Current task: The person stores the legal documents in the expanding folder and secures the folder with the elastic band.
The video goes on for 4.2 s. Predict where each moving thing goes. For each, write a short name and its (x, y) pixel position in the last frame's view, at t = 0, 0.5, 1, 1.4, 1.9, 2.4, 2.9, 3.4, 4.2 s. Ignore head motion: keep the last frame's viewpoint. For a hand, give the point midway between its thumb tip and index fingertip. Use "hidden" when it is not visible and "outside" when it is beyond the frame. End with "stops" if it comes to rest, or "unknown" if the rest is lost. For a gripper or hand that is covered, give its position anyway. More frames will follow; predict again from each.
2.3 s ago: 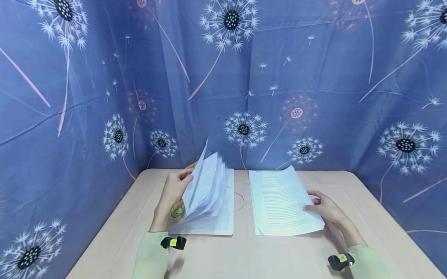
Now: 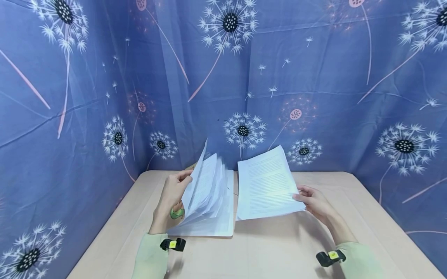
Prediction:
stack of printed white documents: (267, 186) (259, 185) (253, 185) (253, 185) (251, 185) (250, 181) (245, 182) (239, 185) (233, 187)
right hand: (295, 193) (286, 192) (280, 191) (280, 191) (278, 191) (276, 185) (273, 186) (263, 189) (252, 192)

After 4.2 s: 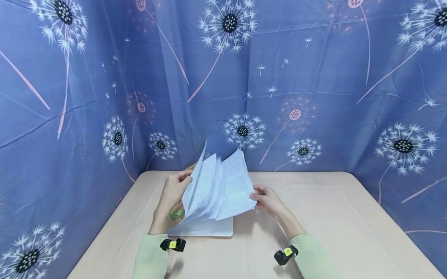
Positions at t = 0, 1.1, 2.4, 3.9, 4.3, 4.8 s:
stack of printed white documents: (233, 188) (227, 192) (223, 195) hidden hidden hidden
left hand: (194, 174) (195, 174) (196, 173) (212, 181) (220, 190) (227, 198)
right hand: (252, 192) (239, 198) (225, 202) (243, 201) (245, 200) (246, 197)

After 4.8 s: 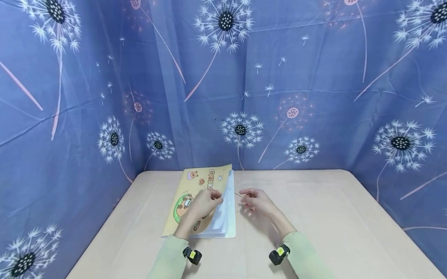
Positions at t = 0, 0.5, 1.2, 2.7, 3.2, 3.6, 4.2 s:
left hand: (225, 197) (229, 211) (226, 216) (223, 214) stops
right hand: (244, 196) (245, 196) (245, 196) (237, 199) (227, 198) (223, 197) (216, 197)

